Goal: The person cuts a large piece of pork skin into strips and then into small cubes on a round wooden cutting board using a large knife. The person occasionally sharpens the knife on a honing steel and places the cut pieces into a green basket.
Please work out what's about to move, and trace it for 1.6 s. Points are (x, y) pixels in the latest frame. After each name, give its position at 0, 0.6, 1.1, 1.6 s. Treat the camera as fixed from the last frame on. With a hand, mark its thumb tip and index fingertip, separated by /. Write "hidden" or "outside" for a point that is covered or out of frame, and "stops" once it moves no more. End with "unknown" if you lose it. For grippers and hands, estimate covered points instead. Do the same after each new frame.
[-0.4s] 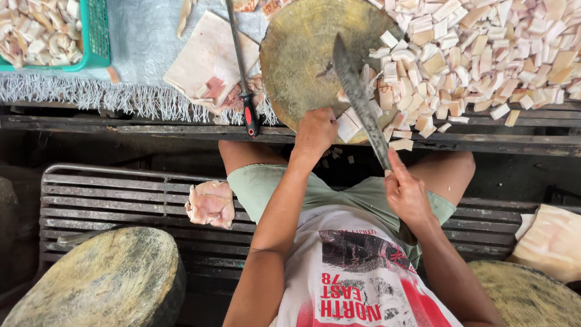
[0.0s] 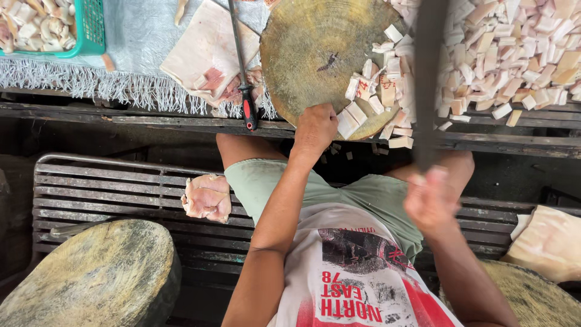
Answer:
large knife with wooden handle: (427, 95) (390, 121) (422, 104) (476, 85)
small bunch of pork skin pieces: (350, 119) (349, 119) (361, 108) (422, 76)
left hand: (332, 115)/(332, 117) (332, 120)/(328, 119) (355, 135)/(339, 101) (426, 102)/(419, 34)
right hand: (413, 180)/(428, 161) (407, 179)/(404, 173) (419, 163)/(435, 131) (444, 145)/(471, 121)

